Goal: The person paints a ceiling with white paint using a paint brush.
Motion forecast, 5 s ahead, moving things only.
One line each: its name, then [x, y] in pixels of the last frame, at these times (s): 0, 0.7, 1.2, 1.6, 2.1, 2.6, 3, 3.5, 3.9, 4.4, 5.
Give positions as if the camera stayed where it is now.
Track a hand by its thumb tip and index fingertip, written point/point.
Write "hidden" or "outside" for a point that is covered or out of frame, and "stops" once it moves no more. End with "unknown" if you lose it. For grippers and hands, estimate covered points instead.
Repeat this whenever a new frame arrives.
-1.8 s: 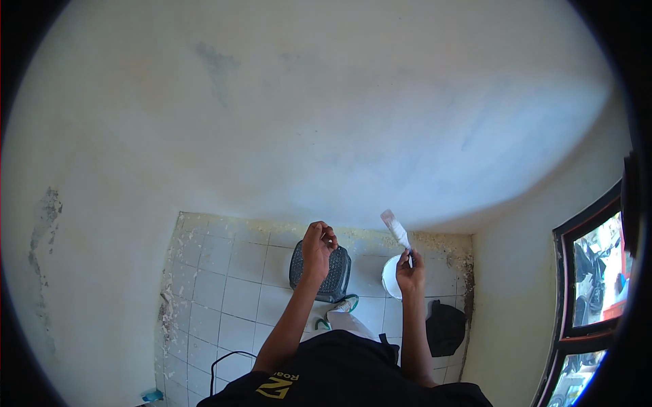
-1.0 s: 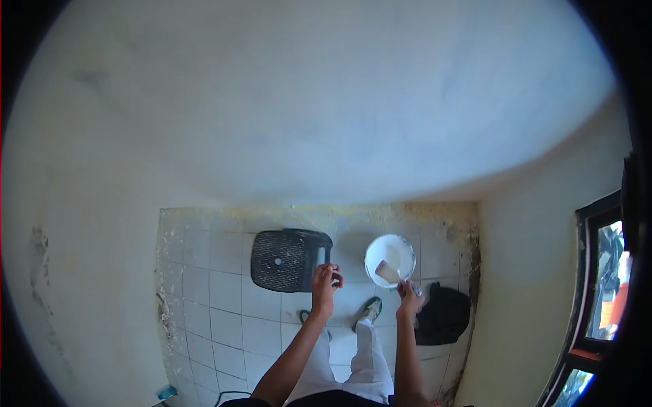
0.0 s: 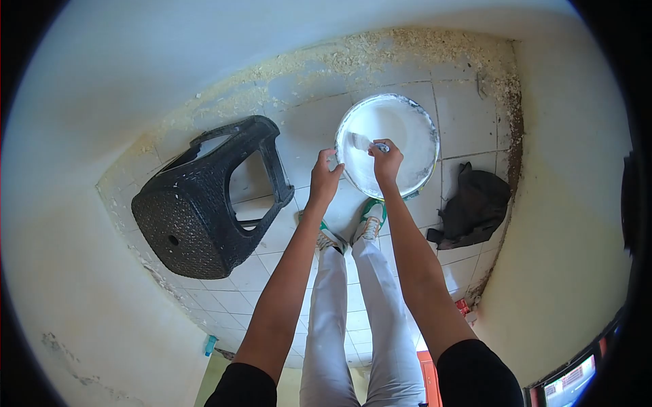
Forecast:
paint brush with blue and white handle: [367, 144] [365, 146] [378, 151] [384, 156] [398, 163] [409, 175] [397, 165] [430, 159] [392, 161] [396, 163] [414, 156]
left hand: [344, 165]/[333, 152] [347, 163]/[338, 153] [346, 164]/[338, 156] [344, 167]/[337, 158] [344, 172]/[340, 165] [343, 177]/[342, 169] [341, 177]/[342, 169] [335, 177]/[338, 172] stops
right hand: [373, 145]/[373, 144] [369, 147]/[370, 145] [384, 159]/[386, 153] [389, 164]/[391, 155] [401, 176]/[403, 168] [411, 199]/[414, 194] [399, 189]/[401, 182] [429, 183]/[434, 179] [392, 171]/[392, 165] [396, 171]/[397, 166] [412, 180]/[417, 176]

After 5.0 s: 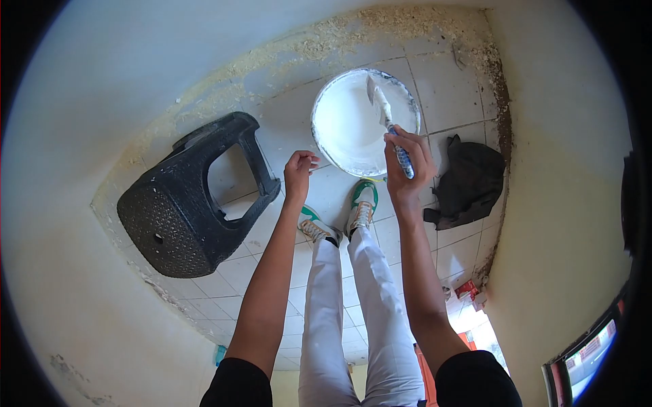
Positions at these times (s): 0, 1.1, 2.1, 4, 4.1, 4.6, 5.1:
paint brush with blue and white handle: [386, 117] [373, 130] hidden hidden hidden hidden hidden
left hand: [309, 158]/[314, 156] [312, 144]/[316, 140] unknown
right hand: [389, 143]/[392, 137] [373, 147]/[373, 139] unknown

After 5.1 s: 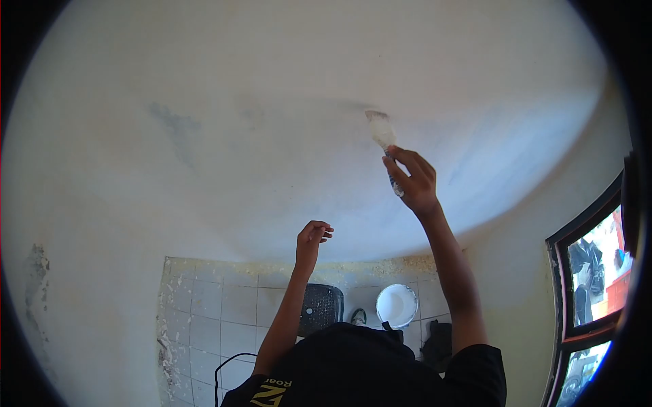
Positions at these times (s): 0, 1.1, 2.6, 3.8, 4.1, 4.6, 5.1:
paint brush with blue and white handle: [385, 140] [366, 185] [295, 204] [292, 223] [285, 220] [270, 211] [265, 204]
left hand: [323, 228]/[328, 227] [312, 234]/[318, 233] [274, 262]/[278, 262] [282, 277]/[285, 276] [266, 273]/[270, 272] [258, 271]/[261, 271] [257, 271]/[261, 271]
right hand: [389, 167]/[387, 161] [371, 208]/[368, 203] [298, 224]/[295, 222] [297, 238]/[293, 237] [290, 235]/[286, 231] [273, 227]/[271, 226] [271, 219]/[268, 217]

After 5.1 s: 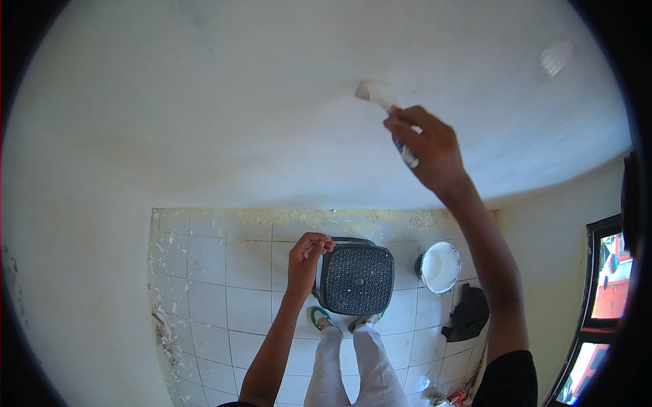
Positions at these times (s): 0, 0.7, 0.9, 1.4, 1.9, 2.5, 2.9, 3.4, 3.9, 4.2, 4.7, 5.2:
paint brush with blue and white handle: [384, 104] [366, 116] [400, 72] [379, 143] [459, 105] [413, 157] [485, 123] [422, 165] [490, 133] [433, 178] [482, 131] [438, 204]
left hand: [322, 243]/[329, 241] [305, 245]/[311, 244] [302, 243]/[309, 241] [302, 244]/[308, 242] [329, 246]/[336, 246] unknown
right hand: [391, 140]/[390, 133] [372, 149]/[371, 140] [399, 121]/[402, 109] [386, 176]/[386, 173] [456, 137]/[459, 136] [416, 187]/[420, 186] [478, 152]/[487, 158] [425, 190]/[426, 185] [483, 164]/[489, 165] [436, 198]/[438, 195] [475, 166]/[479, 166] [441, 216]/[444, 210]

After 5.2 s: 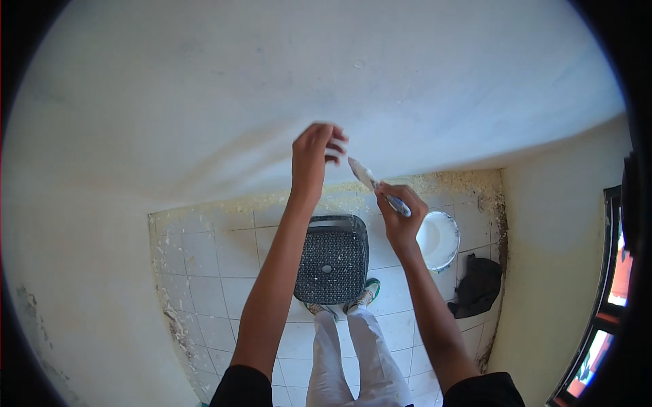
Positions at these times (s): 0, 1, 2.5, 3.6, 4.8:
paint brush with blue and white handle: [371, 181] [371, 206] [350, 118] [375, 36] [264, 110]
left hand: [330, 128]/[340, 136] [333, 83]/[351, 100] [312, 197]/[315, 203] [303, 205]/[308, 212] [269, 226]/[276, 231]
right hand: [379, 196]/[381, 188] [380, 217]/[381, 211] [360, 138]/[364, 130] [358, 73]/[359, 72] [274, 154]/[271, 154]

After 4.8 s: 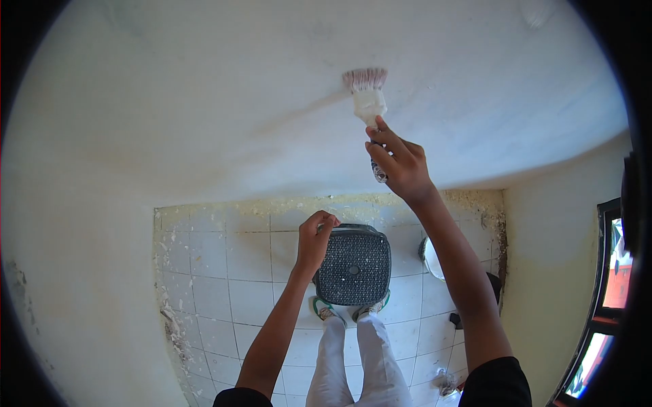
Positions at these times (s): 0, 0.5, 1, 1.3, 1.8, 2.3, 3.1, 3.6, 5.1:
paint brush with blue and white handle: [371, 110] [359, 86] [327, 93] [330, 147] [350, 31] [363, 92] [382, 122] [408, 123] [475, 97]
left hand: [333, 217]/[336, 223] [327, 218]/[330, 225] [310, 217]/[315, 225] [304, 225]/[308, 232] unknown
right hand: [372, 148]/[374, 147] [370, 109]/[365, 97] [335, 128]/[336, 131] [339, 161]/[336, 157] [359, 84]/[366, 92] [378, 124]/[378, 121] [390, 156]/[390, 152] [409, 152]/[413, 146] [478, 129]/[486, 123]

